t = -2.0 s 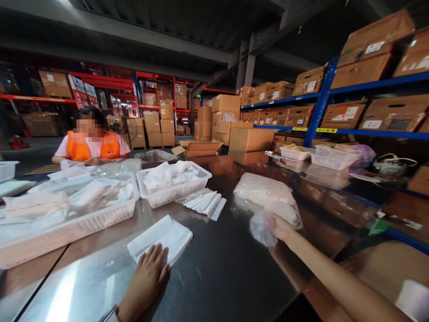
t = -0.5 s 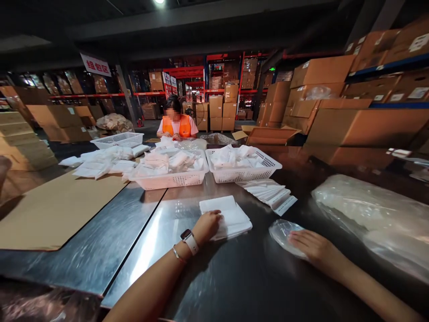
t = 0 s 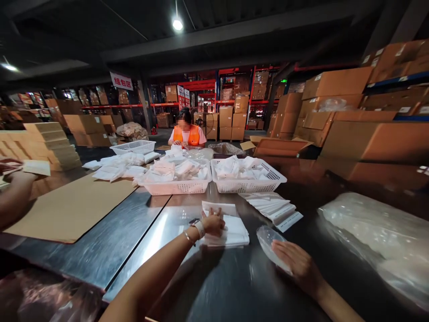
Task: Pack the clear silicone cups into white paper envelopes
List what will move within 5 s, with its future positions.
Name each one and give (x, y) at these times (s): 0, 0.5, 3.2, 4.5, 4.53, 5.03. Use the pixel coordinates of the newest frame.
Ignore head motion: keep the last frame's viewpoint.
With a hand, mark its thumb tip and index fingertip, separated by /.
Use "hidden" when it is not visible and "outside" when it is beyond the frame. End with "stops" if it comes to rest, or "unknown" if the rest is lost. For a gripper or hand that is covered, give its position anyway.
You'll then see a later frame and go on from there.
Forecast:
clear silicone cup: (273, 248) (257, 258) hidden hidden hidden hidden
white paper envelope: (226, 226) (229, 221) (258, 232) (260, 234) stops
left hand: (219, 235)/(220, 231) (223, 219)/(226, 218) (251, 249)/(248, 253) (245, 244)/(248, 252) (244, 244)/(248, 252) (253, 249)/(250, 259)
right hand: (280, 260)/(266, 252) (268, 263)/(257, 264) unknown

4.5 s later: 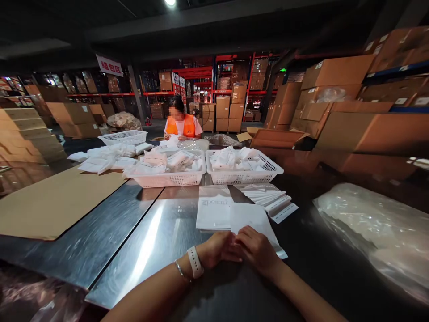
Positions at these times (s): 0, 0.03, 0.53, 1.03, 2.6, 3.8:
white paper envelope: (255, 227) (256, 227) (258, 228) (255, 228) (261, 246) (256, 236)
left hand: (239, 237)/(242, 244) (238, 237)/(242, 245) (248, 243)/(244, 252) (242, 248)/(241, 257) (239, 228)/(260, 228) (236, 225)/(232, 238)
right hand: (235, 240)/(237, 246) (236, 240)/(237, 245) (243, 236)/(240, 242) (244, 240)/(240, 246) unknown

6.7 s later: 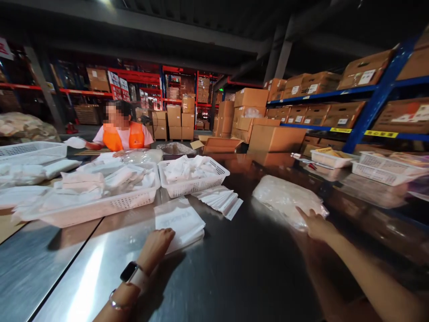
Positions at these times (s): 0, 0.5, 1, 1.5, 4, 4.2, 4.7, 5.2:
white paper envelope: (180, 223) (180, 223) (180, 223) (180, 223) (200, 228) (198, 229) (204, 228) (208, 227)
right hand: (309, 227)/(297, 210) (309, 217)/(300, 216) (263, 220)/(257, 217) (265, 225)/(256, 220) (194, 238)/(187, 241) (195, 239)/(189, 245) unknown

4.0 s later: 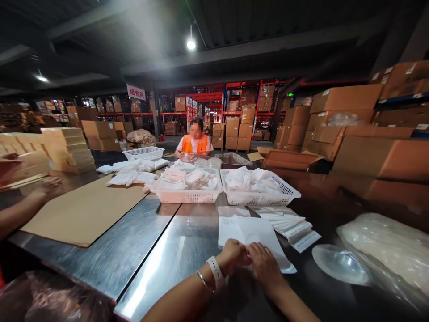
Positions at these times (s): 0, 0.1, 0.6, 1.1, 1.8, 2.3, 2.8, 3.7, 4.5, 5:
white paper envelope: (264, 243) (263, 243) (267, 247) (271, 250) (270, 250) (269, 260) (271, 266) (277, 270) (278, 282) (275, 272)

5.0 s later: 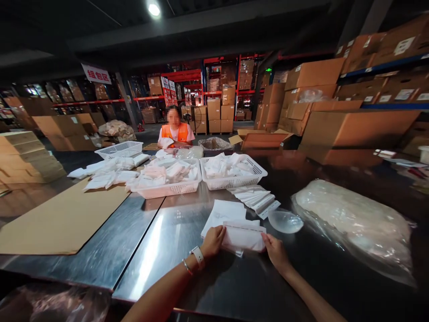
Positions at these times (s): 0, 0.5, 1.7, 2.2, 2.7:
clear silicone cup: (286, 221) (286, 221) (286, 221) (261, 201) (229, 178)
left hand: (224, 227)/(225, 239) (220, 228)/(223, 222) (222, 231)/(226, 228) (222, 232)/(222, 232) (223, 232)/(222, 232)
right hand: (262, 234)/(263, 247) (258, 227)/(260, 236) (265, 180)/(262, 178) (262, 204)/(254, 202) (231, 188)/(225, 190)

